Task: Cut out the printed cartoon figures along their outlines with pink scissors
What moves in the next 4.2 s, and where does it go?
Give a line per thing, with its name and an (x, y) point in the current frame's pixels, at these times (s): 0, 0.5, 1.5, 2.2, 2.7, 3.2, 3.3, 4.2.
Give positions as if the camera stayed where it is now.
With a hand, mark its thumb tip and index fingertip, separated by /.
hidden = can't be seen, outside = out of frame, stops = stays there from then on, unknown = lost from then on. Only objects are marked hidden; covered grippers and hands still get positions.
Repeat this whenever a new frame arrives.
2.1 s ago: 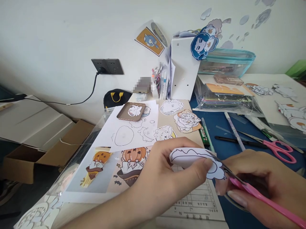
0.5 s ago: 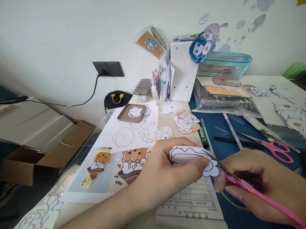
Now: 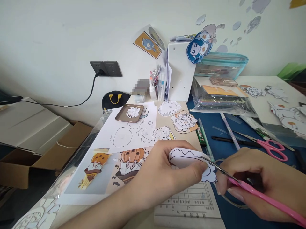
pink-handled scissors: (241, 184) (241, 185) (232, 182) (230, 183) stops
white paper cartoon figure with black outline: (194, 161) (194, 162) (190, 152) stops
left hand: (208, 165)/(202, 171) (207, 166)/(198, 173) (202, 157)/(202, 168) (205, 157)/(204, 170) (203, 164)/(202, 171) (204, 161)/(201, 172) (205, 158)/(202, 171) (202, 159)/(205, 170)
right hand: (231, 190)/(221, 194) (239, 193)/(224, 200) (215, 193)/(204, 191) (216, 187)/(203, 181) (218, 184)/(204, 183) (220, 183)/(205, 189) (220, 182)/(206, 188) (217, 181)/(203, 192)

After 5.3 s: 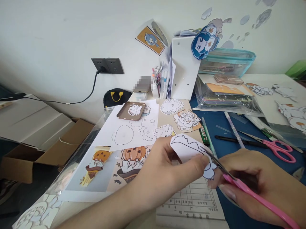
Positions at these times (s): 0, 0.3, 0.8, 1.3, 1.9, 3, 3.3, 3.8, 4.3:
pink-handled scissors: (236, 182) (237, 181) (237, 180) (225, 175) (234, 184) stops
white paper cartoon figure with black outline: (195, 153) (194, 153) (195, 154) (191, 142) (194, 147) (195, 150) stops
left hand: (205, 159)/(209, 164) (215, 167)/(212, 168) (210, 161)/(210, 171) (207, 146)/(205, 156) (208, 149)/(209, 162) (210, 154)/(208, 175) (208, 156)/(206, 178) (212, 165)/(205, 173) (212, 161)/(204, 171)
right hand: (223, 186)/(209, 195) (221, 183)/(212, 193) (223, 183)/(215, 193) (211, 181)/(208, 187) (216, 200)/(213, 183) (208, 189)/(203, 182) (218, 187)/(210, 185) (221, 184)/(212, 188) (221, 183)/(212, 190)

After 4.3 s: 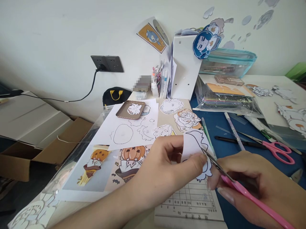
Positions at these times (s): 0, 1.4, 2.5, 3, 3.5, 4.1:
pink-handled scissors: (234, 183) (236, 185) (243, 189) (237, 189) (235, 188) (233, 187)
white paper cartoon figure with black outline: (197, 152) (200, 155) (209, 167) (207, 164) (206, 164) (205, 163)
left hand: (213, 161)/(205, 172) (212, 155)/(200, 168) (219, 162)/(225, 181) (218, 160)/(226, 176) (214, 158)/(217, 175) (213, 157)/(215, 174)
right hand: (221, 184)/(212, 191) (221, 188)/(217, 195) (230, 201)/(225, 208) (212, 189)/(209, 178) (212, 187)/(201, 180) (212, 187)/(202, 185)

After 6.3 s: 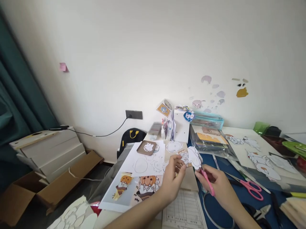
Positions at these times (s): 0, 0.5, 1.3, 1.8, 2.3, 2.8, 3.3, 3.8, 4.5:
pink-handled scissors: (205, 175) (194, 144) (204, 151) (207, 156) (207, 157) (207, 157) (209, 158) (210, 158) (212, 156)
white paper cartoon figure with black outline: (194, 157) (180, 120) (183, 127) (185, 131) (186, 132) (187, 133) (187, 133) (187, 133) (189, 130)
left hand: (186, 164)/(184, 159) (182, 122)/(184, 118) (188, 126)/(195, 132) (191, 132)/(196, 140) (191, 133)/(196, 139) (192, 134)/(192, 145) (191, 135)/(192, 144) (193, 136)/(196, 145) (193, 135)/(193, 144)
right hand: (192, 171)/(197, 177) (175, 146)/(184, 144) (185, 156)/(197, 158) (191, 167)/(201, 166) (186, 163)/(197, 162) (188, 163)/(196, 163) (191, 162)/(200, 166) (192, 162)/(196, 166) (195, 160)/(197, 166)

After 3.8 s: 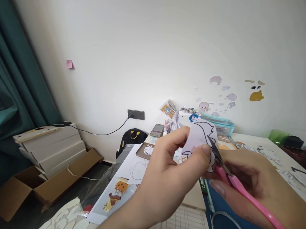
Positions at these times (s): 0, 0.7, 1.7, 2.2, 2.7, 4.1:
pink-handled scissors: (230, 178) (233, 176) (232, 176) (232, 176) (230, 175) (242, 183)
white paper cartoon figure with black outline: (201, 141) (203, 137) (201, 139) (200, 139) (200, 141) (213, 159)
left hand: (210, 146)/(215, 161) (209, 144)/(210, 158) (206, 142)/(212, 159) (201, 146)/(209, 156) (203, 144)/(208, 157) (209, 152)/(210, 166)
right hand: (204, 179)/(210, 187) (209, 178)/(212, 188) (212, 180)/(210, 191) (211, 187)/(212, 192) (196, 182)/(202, 179) (224, 189)/(218, 192)

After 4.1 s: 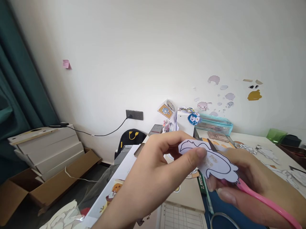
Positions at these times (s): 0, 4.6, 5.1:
white paper cartoon figure with black outline: (209, 160) (218, 168) (216, 168)
left hand: (206, 153)/(207, 167) (211, 156)/(210, 166) (213, 157)/(215, 169)

